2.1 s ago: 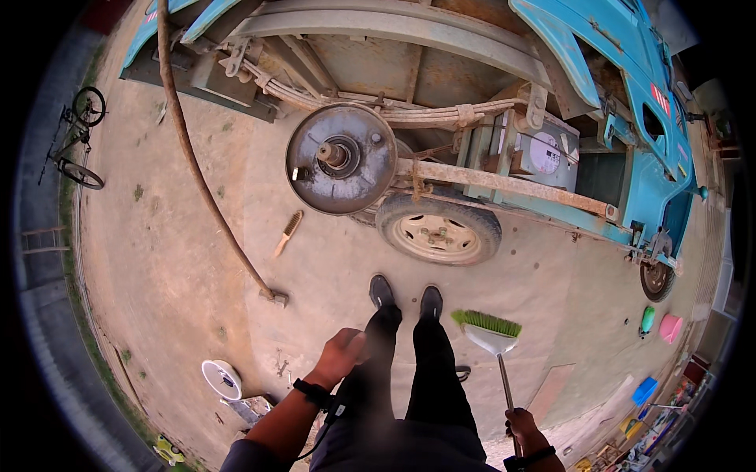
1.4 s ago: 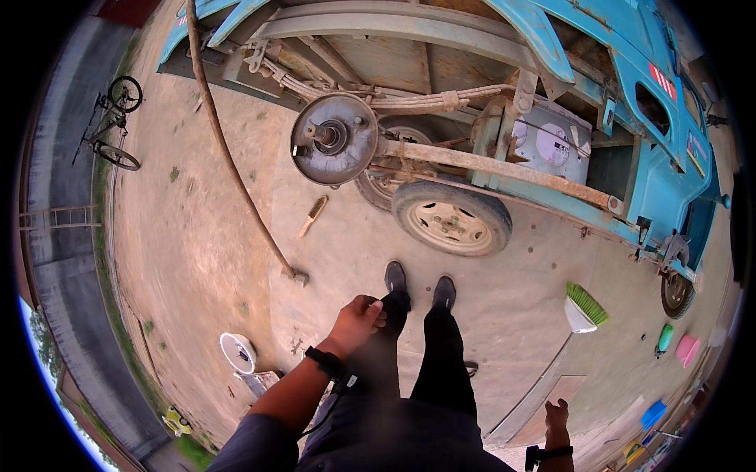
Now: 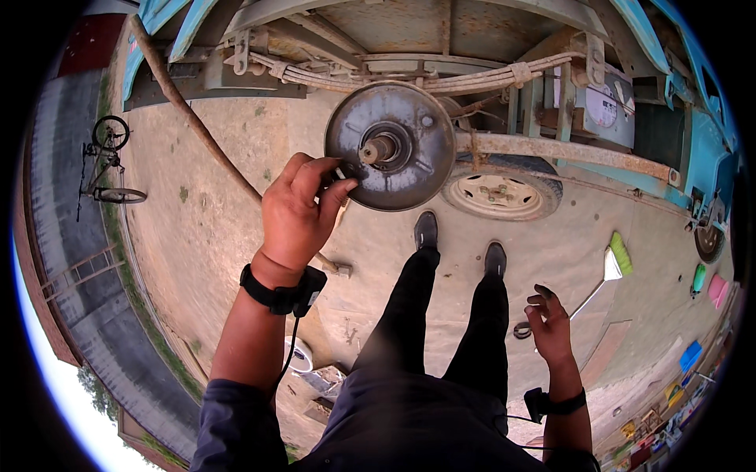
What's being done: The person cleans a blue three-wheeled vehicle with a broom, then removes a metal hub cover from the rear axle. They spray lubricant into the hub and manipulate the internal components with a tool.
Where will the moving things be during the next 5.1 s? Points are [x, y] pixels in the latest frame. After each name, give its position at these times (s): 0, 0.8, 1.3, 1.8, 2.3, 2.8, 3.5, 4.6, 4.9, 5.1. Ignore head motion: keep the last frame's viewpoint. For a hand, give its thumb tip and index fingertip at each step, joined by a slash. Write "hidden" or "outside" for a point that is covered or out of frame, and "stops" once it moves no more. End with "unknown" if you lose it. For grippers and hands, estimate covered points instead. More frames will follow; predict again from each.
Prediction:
dark metal lever arm: hidden hidden hidden [327, 163] [359, 164] [367, 184] [387, 188] [382, 180] stops
left hand: [348, 182]/[336, 164] [352, 182]/[336, 173] [351, 180]/[339, 174] [335, 190]/[317, 165] [357, 171]/[351, 153] [368, 190]/[364, 179] [392, 202]/[385, 189] [381, 191]/[378, 182] [382, 187]/[384, 180] [382, 189]/[384, 183]
right hand: [530, 311]/[538, 288] [524, 308]/[532, 284] [524, 304]/[532, 279] [507, 289]/[516, 259] [386, 204]/[370, 170] [379, 188]/[376, 166] [379, 188]/[368, 171] [388, 193]/[371, 171] stops

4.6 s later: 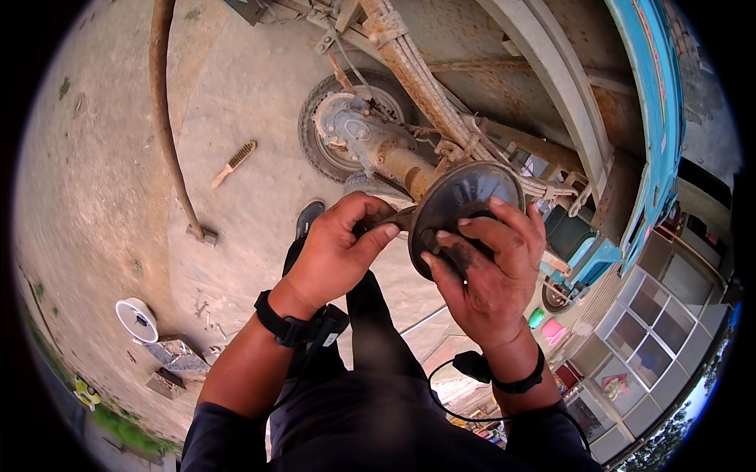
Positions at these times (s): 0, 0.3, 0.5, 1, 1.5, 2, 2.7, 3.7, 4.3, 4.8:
dark metal lever arm: [396, 219] [396, 218] [397, 221] [402, 224] [422, 224] [419, 228] [429, 224] stops
left hand: [390, 230]/[387, 218] [397, 230]/[394, 218] [396, 232]/[395, 222] [401, 233]/[396, 223] [414, 244]/[400, 226] [414, 246]/[401, 228] [417, 247]/[406, 233] [416, 255]/[410, 230] [413, 249]/[406, 226] [407, 247]/[407, 229]
right hand: [438, 261]/[446, 242] [438, 263]/[445, 240] [435, 264]/[445, 241] [441, 265]/[451, 243] [451, 269]/[461, 245] [458, 269]/[469, 246] [461, 272]/[478, 252] [459, 270]/[480, 252] [462, 271]/[478, 251] [455, 272]/[478, 250]

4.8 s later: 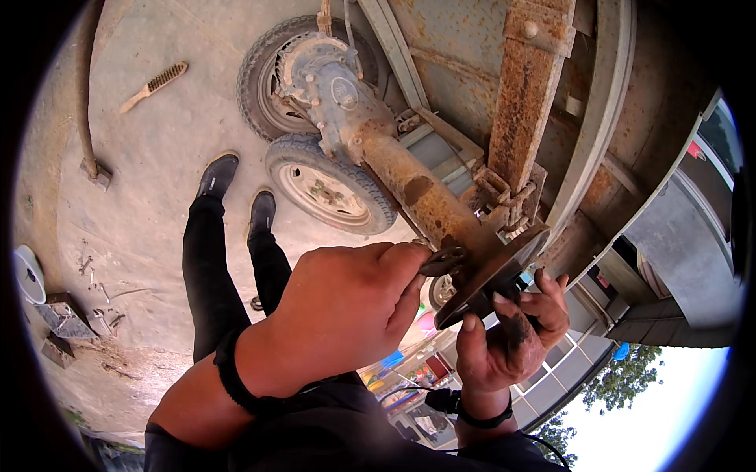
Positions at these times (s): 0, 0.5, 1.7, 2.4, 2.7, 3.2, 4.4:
left hand: [408, 282]/[414, 260] [422, 292]/[413, 272] [419, 303]/[421, 277] [422, 293]/[417, 272] [422, 293]/[420, 272] [417, 301]/[421, 273] [415, 297]/[433, 253]

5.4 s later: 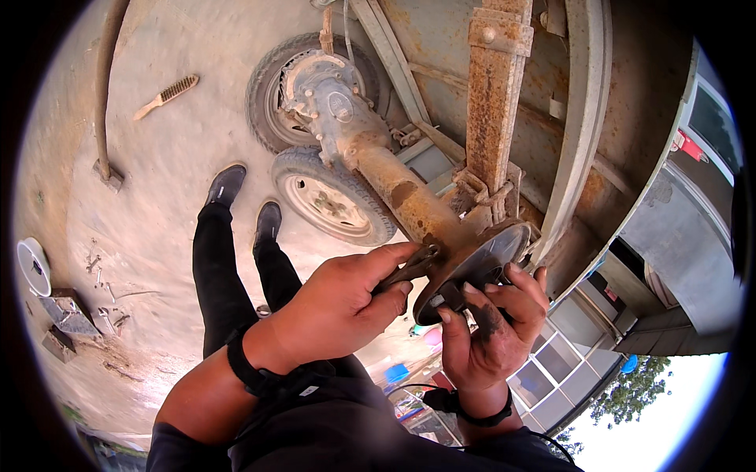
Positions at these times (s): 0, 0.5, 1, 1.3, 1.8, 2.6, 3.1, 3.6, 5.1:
dark metal lever arm: [411, 267] [421, 270] [424, 276] [423, 281] [406, 264] [424, 287] [422, 289] [403, 276] hidden
left hand: [400, 288]/[420, 248] [404, 292]/[423, 249] [420, 306]/[427, 248] [412, 315]/[427, 265] [391, 284]/[409, 250] [411, 325]/[406, 294] [409, 326]/[405, 301] [374, 310]/[387, 283] [223, 380]/[212, 355]
right hand: [435, 311]/[459, 296] [442, 311]/[467, 292] [448, 312]/[466, 293] [450, 312]/[466, 295] [440, 317]/[472, 293] [451, 320]/[465, 303] [447, 319]/[461, 300] [433, 319]/[462, 297] [462, 235]/[495, 226]

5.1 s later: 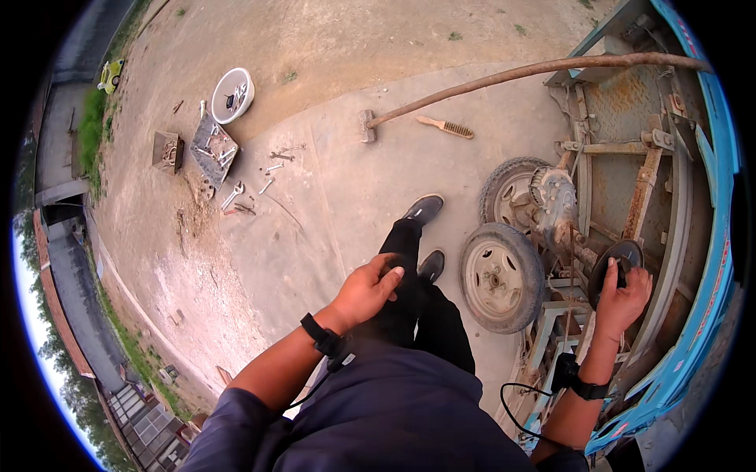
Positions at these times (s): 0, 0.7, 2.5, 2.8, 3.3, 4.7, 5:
left hand: [403, 271]/[398, 259] [296, 318]/[299, 308] [261, 421]/[270, 416] [273, 432]/[282, 427] [286, 453]/[293, 448] [214, 390]/[217, 379] [198, 376]/[200, 366]
right hand: [614, 264]/[627, 269] [624, 256]/[652, 252] [186, 306]/[186, 297] [199, 369]/[197, 363] [223, 406]/[221, 400] [284, 438]/[293, 439] [300, 437]/[311, 437]

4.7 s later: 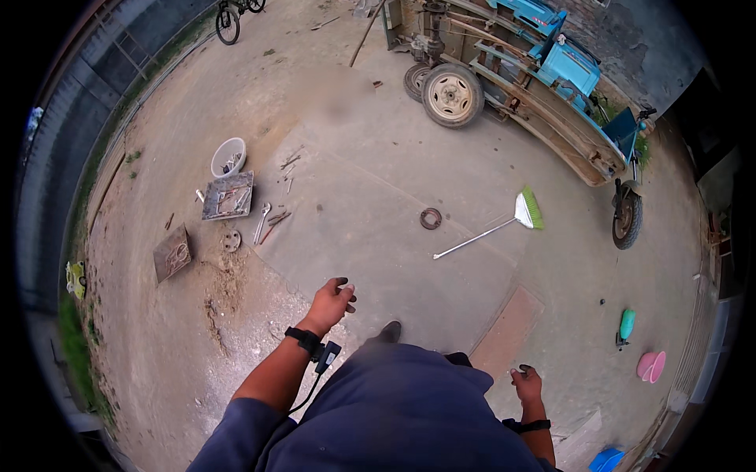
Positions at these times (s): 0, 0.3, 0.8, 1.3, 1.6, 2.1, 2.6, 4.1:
left hand: [351, 288]/[346, 283] [313, 312]/[310, 310] [322, 337]/[320, 336] [295, 280]/[296, 283] [271, 259]/[273, 263] [258, 194]/[259, 203] [252, 170]/[255, 183] [240, 43]/[240, 49]
right hand: [513, 371]/[521, 367] [518, 310]/[525, 301] [488, 257]/[493, 246] [463, 251]/[475, 246] [422, 212]/[435, 208] [408, 146]/[420, 145] [365, 92]/[371, 91] [319, 29]/[330, 32]

